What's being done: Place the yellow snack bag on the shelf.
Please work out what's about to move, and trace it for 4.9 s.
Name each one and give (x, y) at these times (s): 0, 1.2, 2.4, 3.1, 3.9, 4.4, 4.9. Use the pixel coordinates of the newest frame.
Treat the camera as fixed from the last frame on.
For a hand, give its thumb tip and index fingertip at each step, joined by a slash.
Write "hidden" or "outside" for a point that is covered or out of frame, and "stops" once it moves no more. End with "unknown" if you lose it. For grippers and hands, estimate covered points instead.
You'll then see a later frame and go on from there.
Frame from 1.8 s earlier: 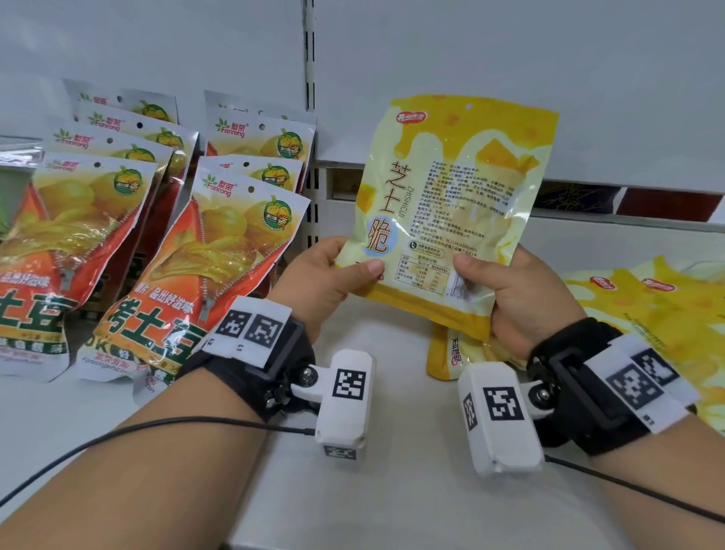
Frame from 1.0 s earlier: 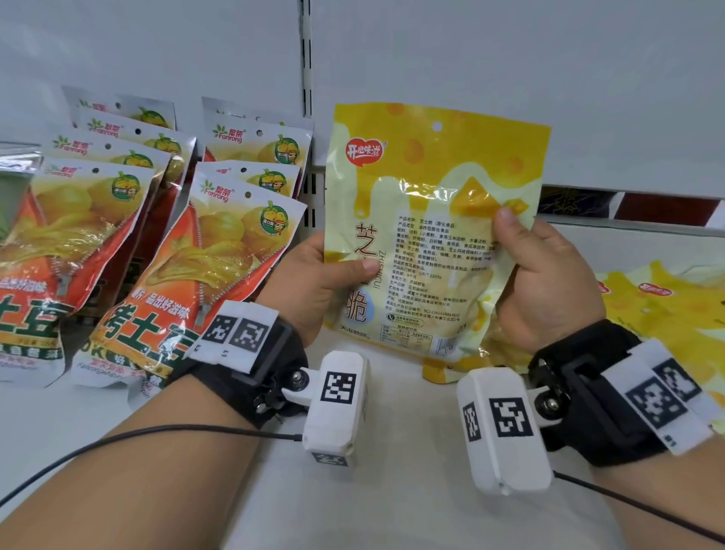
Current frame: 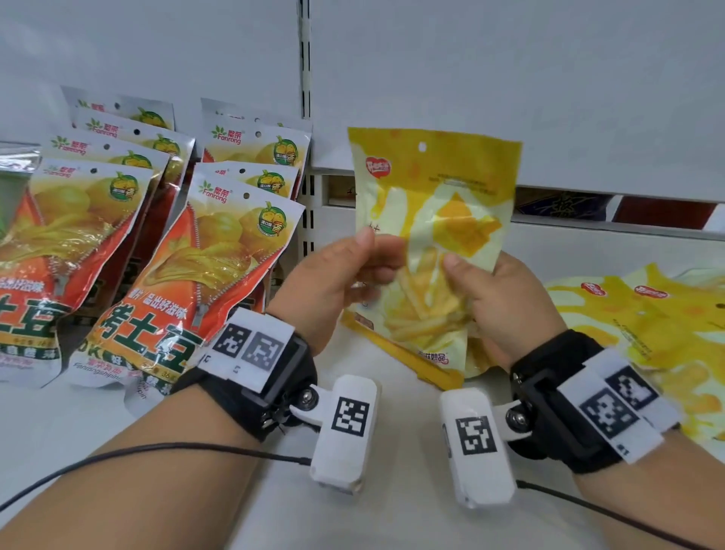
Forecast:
yellow cheese snack bag: (428, 252) (397, 268) (387, 258) (397, 262) stops
yellow cheese snack bag: (481, 354) (481, 354) (484, 209) (420, 164) (411, 167) stops
yellow cheese snack bag: (612, 318) (612, 318) (612, 318) (612, 318) (612, 318) (714, 339) (621, 277)
yellow cheese snack bag: hidden hidden hidden hidden outside outside (714, 291)
left hand: (363, 230)/(397, 246) (354, 257)/(351, 262) (340, 249)/(345, 253) (358, 258)/(355, 255) (580, 297)/(559, 275) (573, 315)/(556, 312) (535, 303)/(514, 292)
right hand: (441, 250)/(432, 246) (489, 361)/(491, 345) (494, 263)/(482, 247) (468, 266)/(452, 255) outside outside outside/(717, 298)

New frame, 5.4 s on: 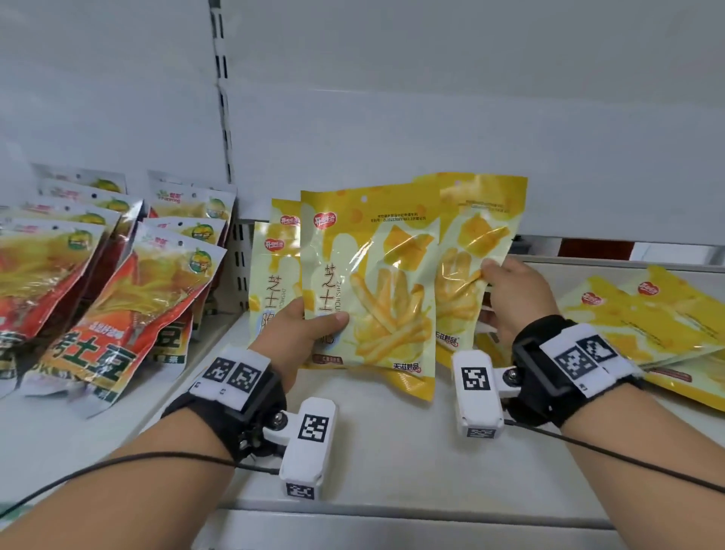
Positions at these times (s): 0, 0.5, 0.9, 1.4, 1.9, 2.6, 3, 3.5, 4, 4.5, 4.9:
yellow cheese snack bag: (370, 284) (281, 316) (283, 333) (284, 341) stops
yellow cheese snack bag: (470, 259) (313, 233) (349, 269) stops
yellow cheese snack bag: (606, 323) (606, 323) (606, 323) (606, 323) (606, 323) (582, 332) (563, 323) (482, 295) (470, 296) (463, 302) (469, 291)
yellow cheese snack bag: (674, 308) (674, 308) (674, 308) (674, 308) (674, 308) (659, 280) (615, 265) (561, 271) (486, 216) (467, 222) (450, 219)
left hand: (342, 316)/(338, 305) (261, 352)/(252, 343) (254, 336)/(212, 310) (337, 268)/(328, 255) (501, 323)/(497, 312) (523, 335)/(499, 302) (502, 334)/(499, 330) (433, 314)/(424, 307) (431, 316)/(421, 310) (440, 317)/(417, 313) (475, 288)/(440, 262)
right hand: (479, 261)/(464, 266) (342, 302)/(329, 308) (352, 291)/(339, 299) (473, 293)/(473, 311) (655, 362)/(648, 360) (646, 316)/(649, 313) (613, 286)/(612, 285) (568, 275)/(570, 266) (513, 246)/(518, 234) (517, 225)/(488, 260) (563, 262)/(554, 274)

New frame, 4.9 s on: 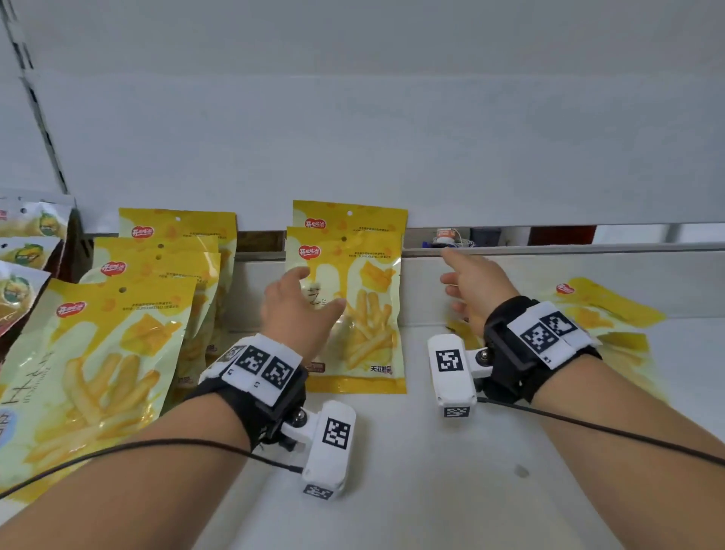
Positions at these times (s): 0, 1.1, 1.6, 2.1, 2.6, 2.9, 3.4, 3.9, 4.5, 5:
yellow cheese snack bag: (589, 308) (610, 356) (594, 389) (586, 414) (483, 338) (353, 344) (297, 364) (319, 351) (329, 327) (334, 328)
yellow cheese snack bag: (629, 357) (595, 414) (619, 426) (623, 314) (598, 309) (471, 300) (398, 318) (397, 323) (402, 311) (345, 229)
left hand: (344, 296)/(310, 268) (520, 333)/(505, 328) (510, 367)/(506, 337) (500, 369)/(489, 332) (411, 349)/(403, 315) (317, 363)/(318, 334) (277, 381)/(269, 363) (294, 367)/(284, 352) (297, 357)/(287, 336) (301, 356)/(290, 334)
right hand: (446, 258)/(447, 271) (658, 372)/(660, 369) (665, 356)/(655, 346) (678, 362)/(655, 356) (608, 317)/(598, 307) (466, 315)/(451, 300) (382, 331)/(368, 323) (389, 330)/(390, 317) (387, 314)/(371, 300) (393, 268)/(381, 280)

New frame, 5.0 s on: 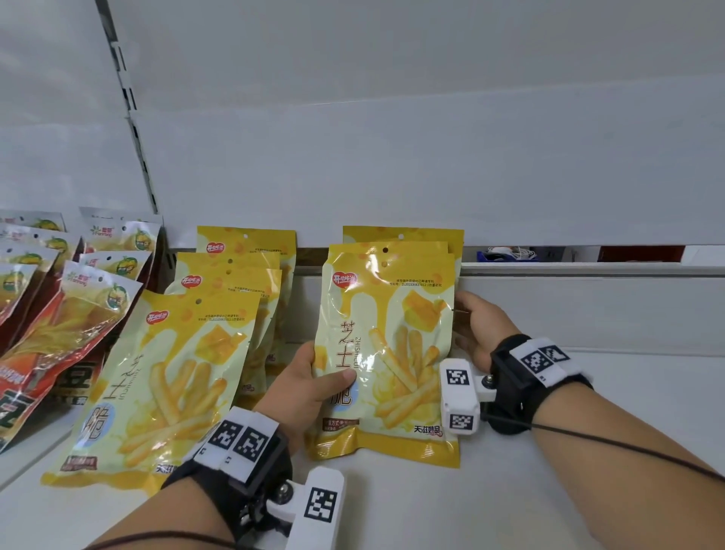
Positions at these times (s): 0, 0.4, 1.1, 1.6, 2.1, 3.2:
yellow cheese snack bag: (164, 386) (164, 386) (164, 386) (164, 386) (173, 394) (203, 350)
yellow cheese snack bag: (265, 297) (265, 297) (265, 297) (265, 297) (265, 297) (243, 253)
left hand: (352, 374)/(341, 351) (351, 383)/(340, 352) (355, 358)/(337, 336) (329, 339)/(304, 301) (161, 370)/(112, 324) (183, 355)/(159, 305)
right hand: (445, 288)/(433, 298) (437, 282)/(419, 293) (462, 251)/(427, 274) (461, 244)/(456, 253) (230, 345)/(246, 346) (247, 316)/(281, 295)

